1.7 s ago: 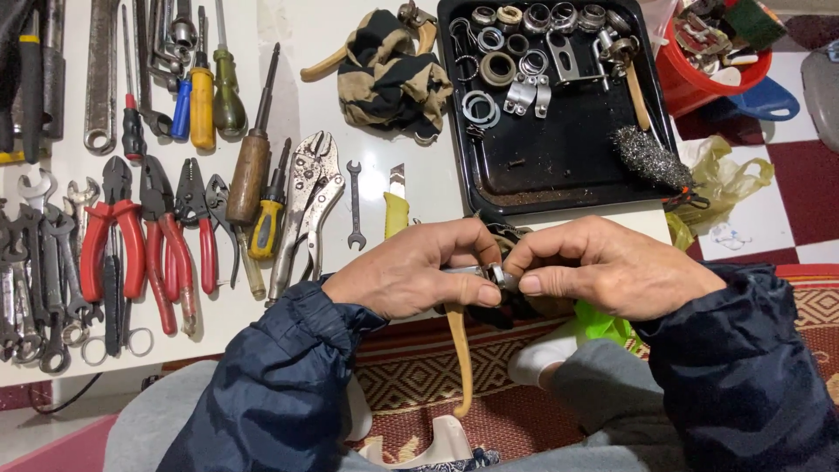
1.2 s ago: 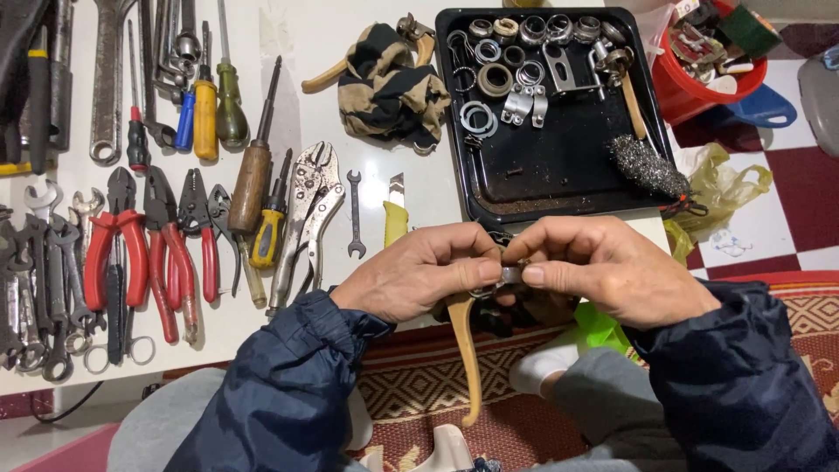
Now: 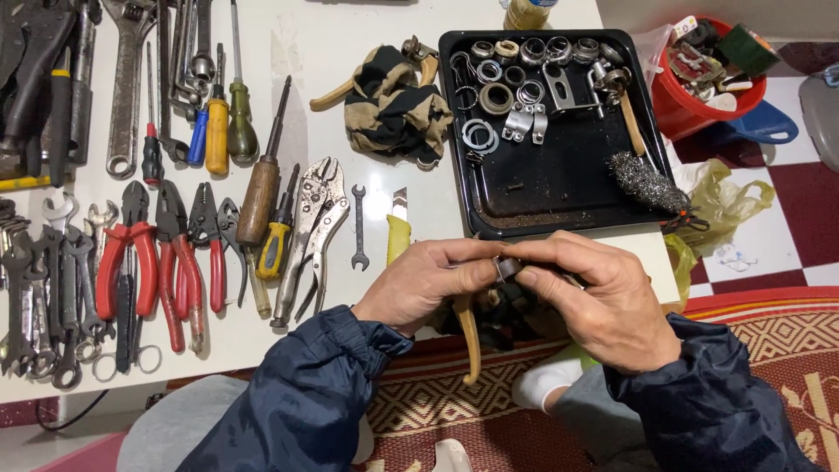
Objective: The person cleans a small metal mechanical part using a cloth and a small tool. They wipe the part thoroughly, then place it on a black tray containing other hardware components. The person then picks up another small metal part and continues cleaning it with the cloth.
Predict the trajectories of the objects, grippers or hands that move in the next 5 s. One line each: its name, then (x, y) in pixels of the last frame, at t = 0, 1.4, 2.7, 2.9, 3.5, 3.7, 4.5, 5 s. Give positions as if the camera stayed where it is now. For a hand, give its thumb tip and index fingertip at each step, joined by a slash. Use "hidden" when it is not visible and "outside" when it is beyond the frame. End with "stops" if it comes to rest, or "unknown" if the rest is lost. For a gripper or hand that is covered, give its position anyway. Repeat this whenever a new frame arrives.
metal brake lever with tan handle: (469, 302) (501, 288) (498, 293) (497, 295) (500, 292) (502, 287) (502, 280) (504, 277)
left hand: (492, 270)/(511, 257) (501, 309)/(519, 259) (503, 312)/(518, 265) (503, 317)/(520, 266) (501, 318)/(512, 266) (501, 310)/(512, 262) (505, 303)/(517, 263) (508, 301)/(517, 259)
right hand: (528, 281)/(505, 255) (553, 295)/(537, 273) (544, 301)/(532, 283) (544, 304)/(532, 283) (550, 299)/(535, 280) (549, 293)/(537, 276) (547, 286)/(535, 266) (551, 279)/(543, 258)

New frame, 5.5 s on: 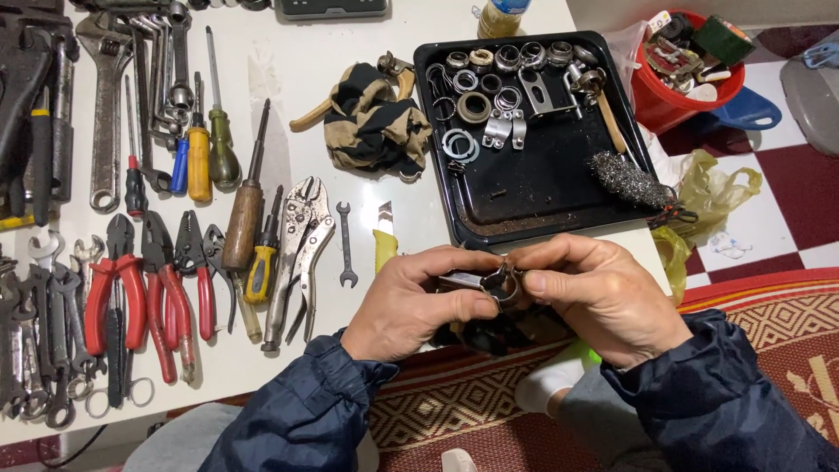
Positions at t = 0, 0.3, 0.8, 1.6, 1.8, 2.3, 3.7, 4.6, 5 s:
metal brake lever with tan handle: (486, 286) (484, 285) (483, 286) (498, 323) (500, 325) (483, 316) (494, 322) (450, 296) (456, 302)
left hand: (488, 312)/(499, 268) (487, 312)/(495, 269) (489, 309)/(497, 270) (491, 293)/(499, 255) (490, 289)/(495, 259) (460, 262)/(467, 240) (485, 288)/(483, 250) (447, 263)/(458, 239) (450, 267)/(461, 237)
right hand: (535, 282)/(521, 262) (533, 285)/(526, 268) (528, 287)/(519, 268) (523, 276)/(511, 257) (521, 270)/(506, 255) (529, 264)/(512, 246) (512, 282)/(501, 279) (564, 211)/(563, 200) (550, 208)/(548, 202)

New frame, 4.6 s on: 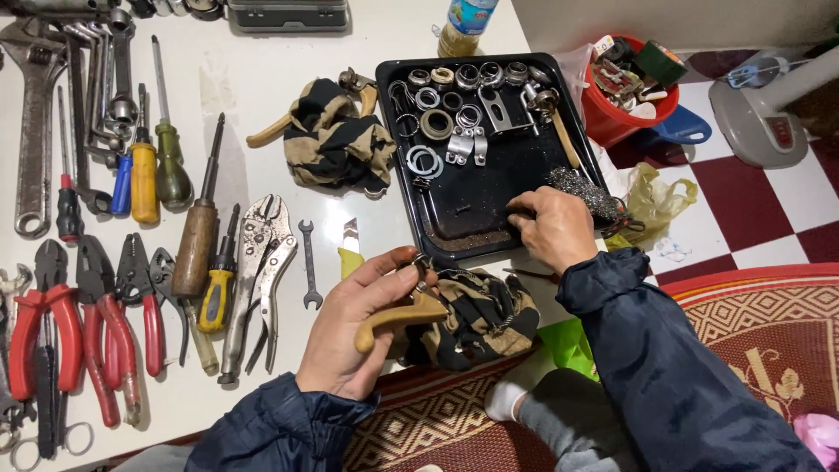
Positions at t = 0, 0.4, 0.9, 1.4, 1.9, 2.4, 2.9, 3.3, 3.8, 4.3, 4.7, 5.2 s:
metal brake lever with tan handle: (409, 309) (415, 315) (454, 330) (456, 329) (465, 333) (470, 335) (473, 332) (475, 334) (476, 333) (471, 334) (474, 333) (436, 304)
left hand: (404, 276)/(414, 251) (408, 280)/(417, 250) (433, 288)/(429, 248) (434, 287)/(430, 245) (438, 290)/(434, 250) (440, 292)/(435, 257) (439, 292)/(432, 259) (442, 292)/(435, 262) (438, 291)/(435, 262) (434, 284)/(433, 259) (434, 284)/(433, 259) (394, 265)/(395, 242)
right hand: (515, 220)/(514, 209) (502, 218)/(500, 212) (464, 273)/(454, 264) (457, 271)/(452, 256) (469, 276)/(465, 255) (467, 275)/(466, 252) (462, 273)/(452, 254) (465, 276)/(456, 258) (467, 276)/(461, 264) (462, 273)/(450, 262) (473, 263)/(450, 255) (479, 268)/(463, 250)

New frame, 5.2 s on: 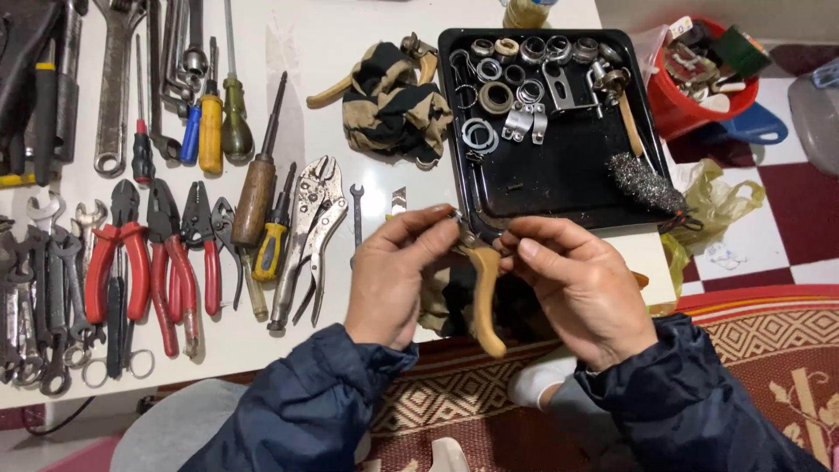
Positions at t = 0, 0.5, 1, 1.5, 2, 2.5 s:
metal brake lever with tan handle: (484, 278) (456, 268) (400, 250) (420, 258) (424, 264) (456, 277)
left hand: (447, 234)/(449, 212) (422, 223)/(425, 204) (363, 212)/(367, 192) (385, 212)/(387, 202) (386, 212)/(389, 202) (412, 215)/(408, 200)
right hand: (531, 248)/(515, 228) (519, 248)/(513, 229) (469, 223)/(464, 214) (432, 199)/(439, 196) (423, 191)/(427, 190) (447, 223)/(442, 212)

